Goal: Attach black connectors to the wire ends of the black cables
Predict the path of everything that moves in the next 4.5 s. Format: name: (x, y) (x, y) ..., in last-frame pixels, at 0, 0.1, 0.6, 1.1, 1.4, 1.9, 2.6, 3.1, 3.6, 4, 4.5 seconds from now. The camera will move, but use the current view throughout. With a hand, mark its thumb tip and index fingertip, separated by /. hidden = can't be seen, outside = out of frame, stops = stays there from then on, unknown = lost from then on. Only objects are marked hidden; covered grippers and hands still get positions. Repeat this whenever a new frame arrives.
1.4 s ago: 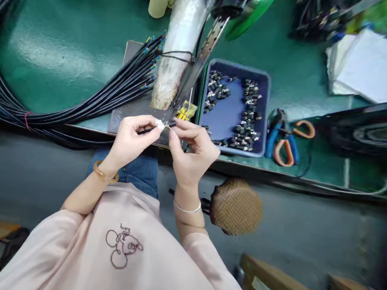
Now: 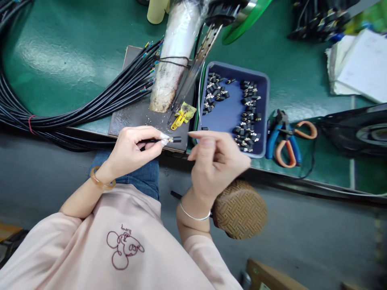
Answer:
black cable with coloured wire ends: (149, 141) (150, 143) (139, 149) (147, 149) (142, 148) (144, 143) (144, 143) (144, 136) stops
small black connector: (176, 139) (174, 142) (175, 147) (174, 148) (172, 146) (172, 140) (171, 141) (170, 131) (172, 125) stops
thin silver solder wire: (199, 113) (199, 117) (191, 121) (181, 122) (185, 121) (195, 118) hidden hidden (190, 99) stops
left hand: (163, 142)/(166, 146) (162, 144)/(168, 145) (162, 149)/(157, 155) (158, 148)/(161, 151) (162, 147)/(161, 151) (166, 143)/(166, 146) (166, 144)/(164, 147) (166, 134)/(164, 139) (170, 128)/(164, 133) (167, 133)/(165, 136) (166, 131)/(166, 134)
right hand: (196, 134)/(187, 136) (176, 138)/(174, 147) (172, 149)/(174, 139) (173, 143)/(174, 149) (172, 142)/(169, 148) (173, 140)/(168, 139) (170, 139)/(166, 140) (210, 142)/(218, 134) (173, 134)/(173, 139) (172, 137)/(173, 144) (172, 134)/(171, 141)

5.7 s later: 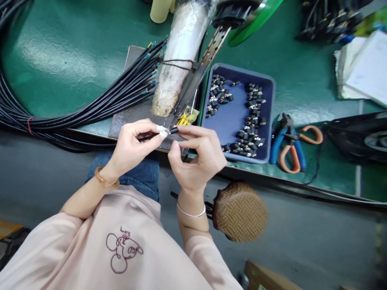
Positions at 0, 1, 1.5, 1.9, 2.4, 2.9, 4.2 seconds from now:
thin silver solder wire: (193, 105) (193, 131) (198, 144) (210, 148) (195, 147) (195, 144) (185, 135)
right hand: (173, 140)/(173, 147) (220, 146)/(217, 151) (222, 157)/(218, 160) (228, 186)/(214, 181) (165, 168)/(161, 165) (156, 163)/(151, 163) (170, 158)/(169, 167)

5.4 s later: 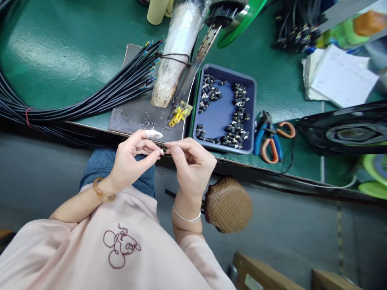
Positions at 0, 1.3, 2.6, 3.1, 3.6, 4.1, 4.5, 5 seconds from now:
black cable with coloured wire ends: hidden hidden (139, 141) (146, 144) (146, 146) (144, 150) (133, 148) (140, 151)
small black connector: hidden hidden (187, 140) (173, 130) (171, 133) (167, 132) (171, 140) (163, 141)
thin silver solder wire: (184, 125) (230, 123) (196, 109) (188, 102) (189, 107) (182, 112) (188, 122) (183, 121)
left hand: (161, 153)/(158, 138) (134, 108)/(133, 108) (165, 137)/(154, 133) (170, 143)/(163, 138) (168, 146)/(165, 146) (160, 146)/(158, 149) (156, 146)/(151, 148) (156, 154)/(149, 156)
right hand: (167, 146)/(162, 151) (211, 156)/(213, 164) (184, 141)/(190, 148) (170, 137)/(168, 140) (169, 141)/(170, 146) (164, 143)/(164, 149) (168, 149)/(165, 146) (170, 147)/(167, 151)

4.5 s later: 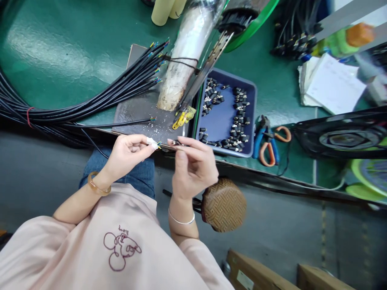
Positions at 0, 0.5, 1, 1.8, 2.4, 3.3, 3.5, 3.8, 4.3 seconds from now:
black cable with coloured wire ends: (138, 150) (144, 153) (143, 150) (147, 145) (153, 133) (155, 131) (155, 133) (153, 137) (153, 137)
small black connector: (177, 143) (169, 143) (171, 148) (171, 139) (175, 128) (178, 126) (178, 128) stops
thin silver solder wire: (195, 125) (190, 124) (198, 125) (189, 120) (196, 106) (201, 103) (199, 100) (194, 103) (193, 106)
left hand: (161, 149)/(156, 150) (160, 156)/(154, 158) (166, 149)/(158, 148) (163, 145)/(159, 148) (172, 132)/(163, 138) (170, 129)/(166, 135) (171, 131)/(164, 138) (171, 135)/(167, 135) (164, 135)/(161, 140)
right hand: (173, 151)/(171, 149) (176, 149)/(173, 153) (171, 154)/(172, 155) (173, 146)/(175, 149) (175, 138)/(178, 143) (178, 134)/(176, 140) (178, 136)/(177, 139) (181, 135)/(181, 139) (175, 135)/(174, 139)

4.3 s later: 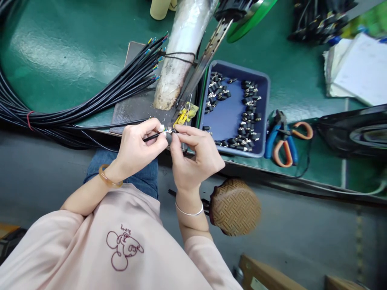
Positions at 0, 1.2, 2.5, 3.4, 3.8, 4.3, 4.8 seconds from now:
black cable with coloured wire ends: (150, 138) (154, 130) (146, 147) (148, 140) (150, 133) (151, 127) (151, 128)
small black connector: (174, 130) (175, 123) (171, 143) (172, 137) (175, 129) (177, 121) (175, 122)
thin silver solder wire: (190, 105) (194, 98) (196, 107) (198, 127) (201, 111) (200, 98) (199, 95)
left hand: (161, 136)/(157, 140) (164, 127)/(162, 135) (164, 147)/(157, 153) (163, 141)/(160, 148) (165, 133)/(160, 141) (167, 126)/(163, 131) (165, 128)/(161, 134)
right hand: (173, 135)/(171, 139) (172, 131)/(169, 137) (172, 140)/(179, 146) (201, 147)/(202, 143) (179, 140)/(180, 140) (177, 131)/(175, 137) (174, 135)/(174, 140)

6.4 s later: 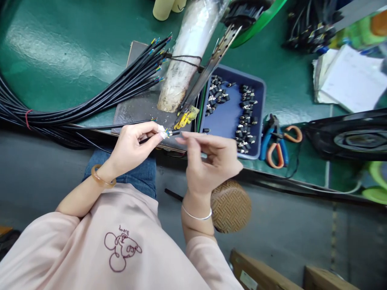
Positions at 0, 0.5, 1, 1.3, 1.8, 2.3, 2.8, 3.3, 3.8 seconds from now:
black cable with coloured wire ends: (145, 139) (150, 132) (149, 132) (146, 138) (154, 145) (143, 149) (144, 144) (150, 140) (150, 137)
small black connector: (175, 133) (179, 124) (181, 123) (174, 129) (181, 144) (173, 145) (171, 139) (176, 138) (174, 133)
thin silver solder wire: (201, 115) (205, 99) (204, 97) (203, 100) (200, 109) (200, 116) (203, 116) (201, 109) (205, 103)
left hand: (169, 136)/(165, 139) (169, 128)/(172, 130) (170, 128)/(175, 130) (167, 132)/(167, 135) (170, 148)/(170, 147) (164, 150)/(159, 152) (163, 147)/(159, 141) (173, 144)/(163, 141) (169, 133)/(161, 130)
right hand: (186, 140)/(190, 138) (180, 135)/(180, 141) (179, 135)/(183, 142) (175, 139)/(177, 146) (181, 137)/(177, 148) (172, 147)/(169, 135) (179, 149)/(178, 140) (175, 143)/(176, 147) (174, 140)/(175, 145)

